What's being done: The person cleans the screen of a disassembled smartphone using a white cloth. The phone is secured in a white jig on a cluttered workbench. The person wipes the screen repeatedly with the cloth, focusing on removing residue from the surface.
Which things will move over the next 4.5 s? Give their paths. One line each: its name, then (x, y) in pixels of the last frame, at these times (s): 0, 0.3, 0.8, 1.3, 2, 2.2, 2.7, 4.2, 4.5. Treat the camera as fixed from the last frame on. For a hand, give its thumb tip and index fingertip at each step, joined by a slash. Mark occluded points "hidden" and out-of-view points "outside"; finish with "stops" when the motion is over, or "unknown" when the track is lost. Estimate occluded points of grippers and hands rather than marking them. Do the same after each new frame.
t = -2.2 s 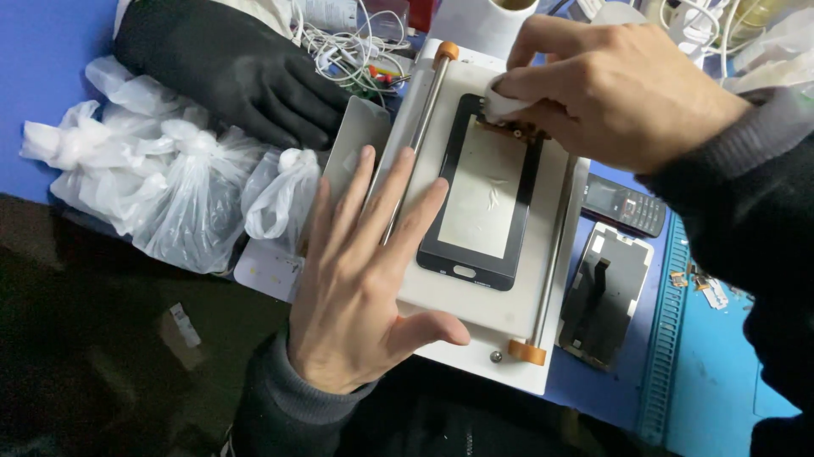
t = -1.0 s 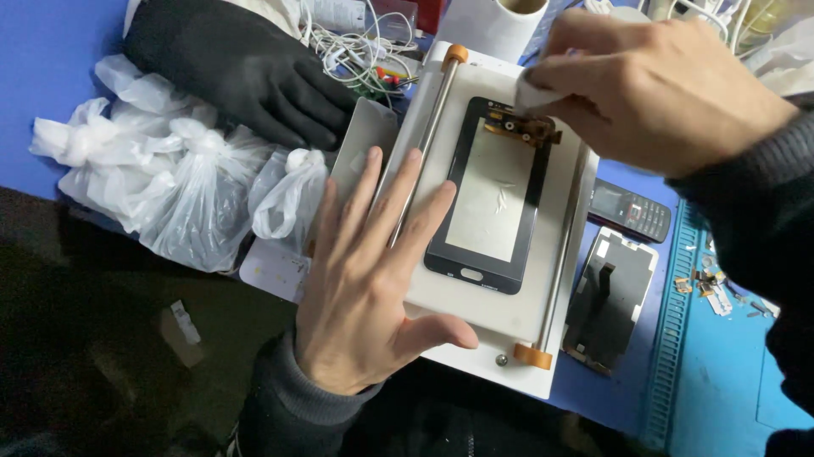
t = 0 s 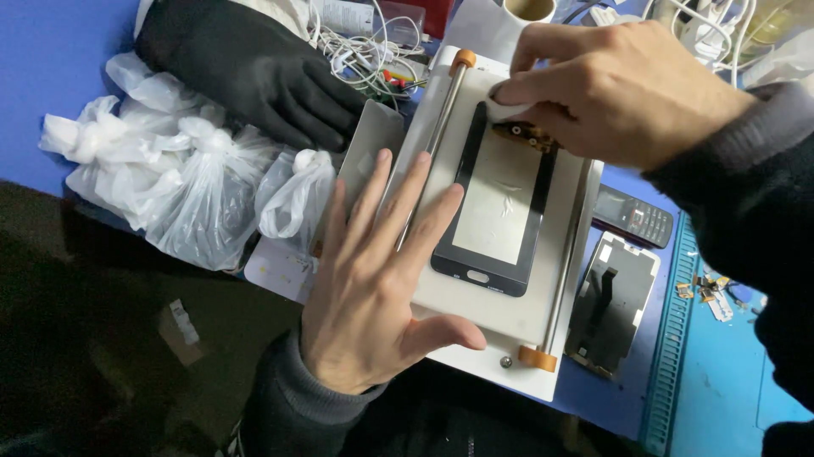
small white cleaning cloth: (506, 104) (501, 108) (477, 152) (467, 210) (474, 195) (470, 173) (472, 189) (536, 273) (534, 272)
left hand: (475, 338)/(460, 189) (475, 337)/(459, 191) (482, 337)/(454, 190) (485, 339)/(435, 172) (486, 336)/(432, 166) (483, 334)/(440, 177) (488, 334)/(435, 168) (498, 358)/(473, 198) (493, 353)/(472, 191)
right hand: (529, 97)/(514, 99) (524, 104)/(512, 110) (512, 131)/(485, 140) (512, 176)/(472, 196) (496, 177)/(475, 192) (495, 170)/(471, 184) (501, 176)/(471, 204) (562, 308)/(552, 274) (554, 304)/(544, 275)

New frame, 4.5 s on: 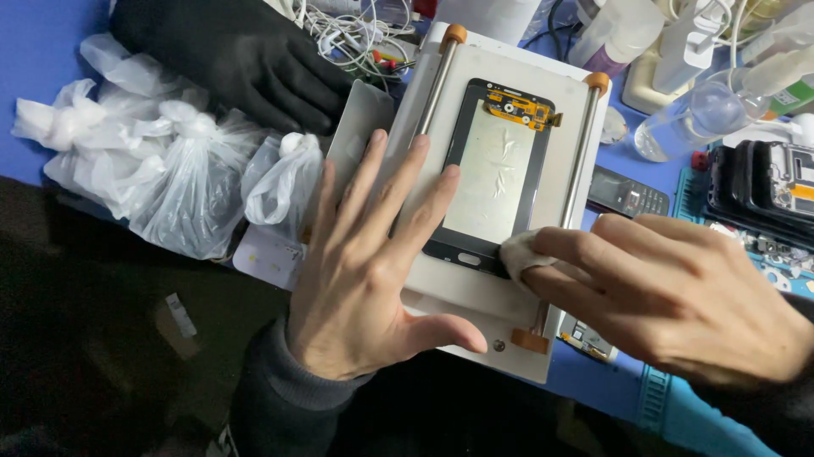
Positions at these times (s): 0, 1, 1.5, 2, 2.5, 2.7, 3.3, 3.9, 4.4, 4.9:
small white cleaning cloth: (525, 256) (560, 152) (565, 150) (603, 134) (571, 150) (646, 101) (562, 139) (599, 166) (566, 172) (558, 188)
left hand: (482, 343)/(458, 174) (475, 339)/(453, 174) (482, 343)/(451, 173) (482, 344)/(449, 178) (479, 344)/(448, 177) (478, 343)/(449, 180) (480, 337)/(448, 172) stops
right hand: (546, 289)/(536, 260) (578, 173)/(576, 155) (606, 165)/(573, 147) (626, 138)/(614, 132) (595, 171)/(583, 148) (638, 123)/(639, 116) (581, 156)/(575, 140) (618, 165)/(614, 168) (595, 171)/(577, 161) (587, 202)/(561, 195)

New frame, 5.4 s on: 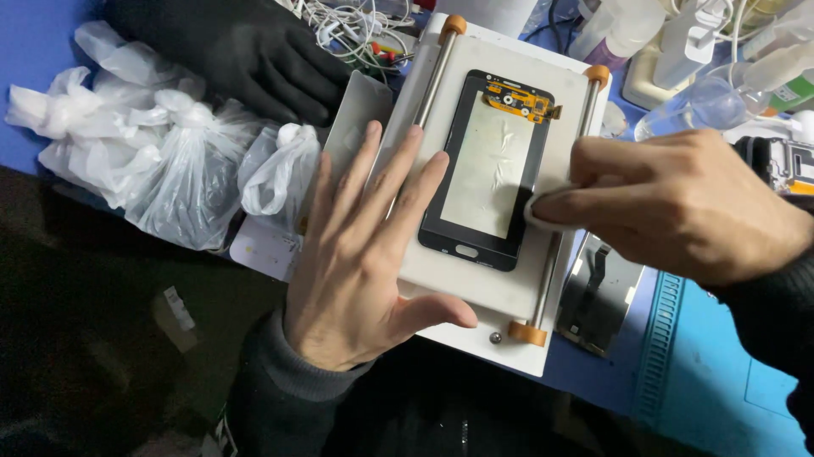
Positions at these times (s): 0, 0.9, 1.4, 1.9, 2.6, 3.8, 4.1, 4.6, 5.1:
small white cleaning cloth: (544, 211) (524, 267) (447, 245) (469, 251) (439, 244) (467, 250) (622, 248) (643, 261) (651, 146)
left hand: (477, 324)/(444, 160) (464, 322)/(447, 167) (461, 328)/(444, 163) (463, 330)/(445, 164) (458, 330)/(445, 169) (457, 328)/(449, 170) (457, 326)/(452, 171) (451, 320)/(453, 171) (455, 319)/(456, 168)
right hand: (575, 218)/(547, 226) (562, 299)/(532, 287) (498, 300)/(468, 257) (521, 295)/(488, 260) (506, 289)/(456, 253) (529, 303)/(482, 269) (655, 285)/(632, 276) (665, 292)/(639, 253) (685, 165)/(661, 154)

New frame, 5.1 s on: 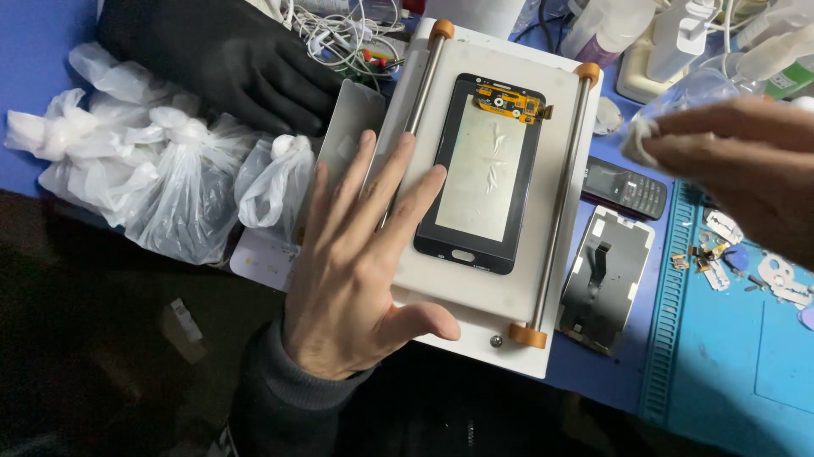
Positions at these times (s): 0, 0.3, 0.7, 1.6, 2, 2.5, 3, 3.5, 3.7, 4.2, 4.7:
small white cleaning cloth: (640, 142) (557, 55) (499, 55) (463, 55) (479, 60) (495, 69) (507, 72) (506, 71) (519, 73) (483, 63) (494, 65)
right hand: (675, 159)/(650, 150) (574, 69)/(559, 56) (520, 73)/(505, 49) (476, 63)/(469, 49) (489, 67)/(481, 57) (507, 74)/(501, 66) (529, 77)/(521, 70) (530, 77)/(520, 66) (539, 79)/(528, 69) (501, 71)/(494, 59) (514, 74)/(500, 56)

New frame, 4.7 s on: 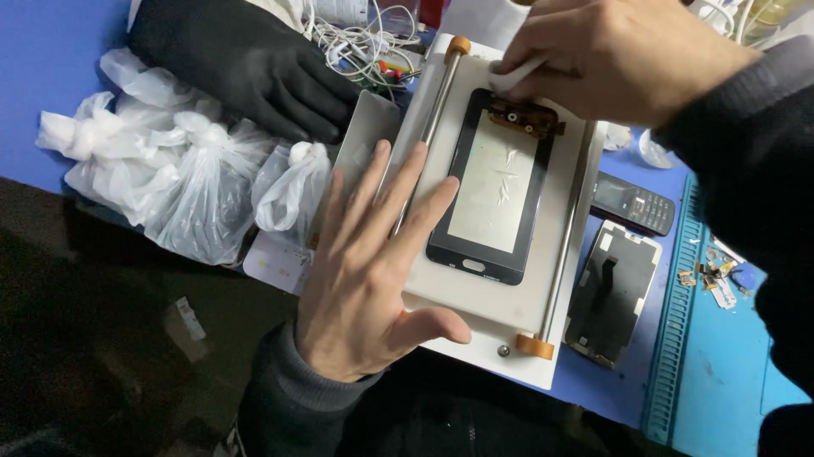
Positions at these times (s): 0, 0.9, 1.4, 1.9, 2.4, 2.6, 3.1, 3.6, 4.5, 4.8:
small white cleaning cloth: (511, 75) (624, 181) (593, 188) (589, 183) (600, 165) (588, 158) (544, 187) (531, 229) (546, 371) (533, 264)
right hand: (530, 84)/(517, 67) (656, 188)/(636, 188) (627, 193)/(609, 211) (621, 185)/(611, 191) (634, 175)/(618, 170) (624, 164)/(595, 164) (589, 191)/(555, 178) (577, 243)/(546, 227) (583, 353)/(579, 363) (581, 292)/(542, 275)

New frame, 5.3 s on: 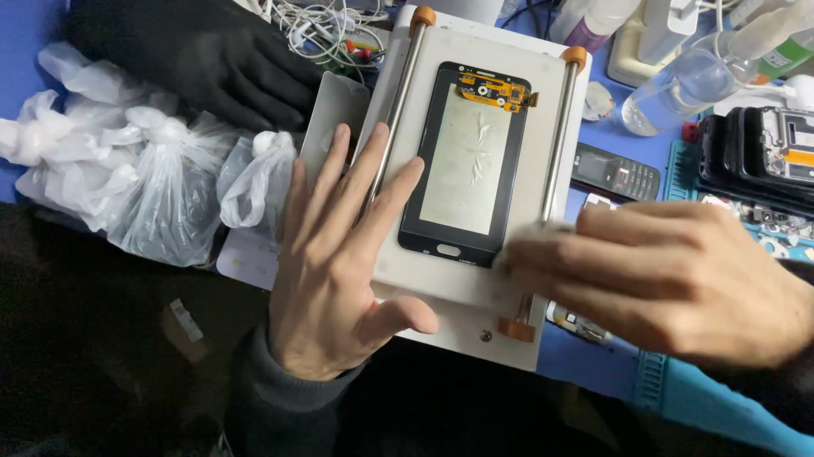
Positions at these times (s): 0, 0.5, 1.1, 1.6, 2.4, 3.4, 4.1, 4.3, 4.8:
small white cleaning cloth: (515, 254) (509, 323) (524, 203) (538, 218) (523, 192) (547, 263) (511, 194) (497, 289) (528, 205)
right hand: (560, 291)/(528, 274) (550, 340)/(535, 338) (570, 215)/(542, 209) (581, 235)/(555, 252) (550, 221)/(532, 198) (574, 274)/(552, 284) (551, 206)/(518, 201) (538, 315)/(517, 312) (550, 242)/(513, 234)

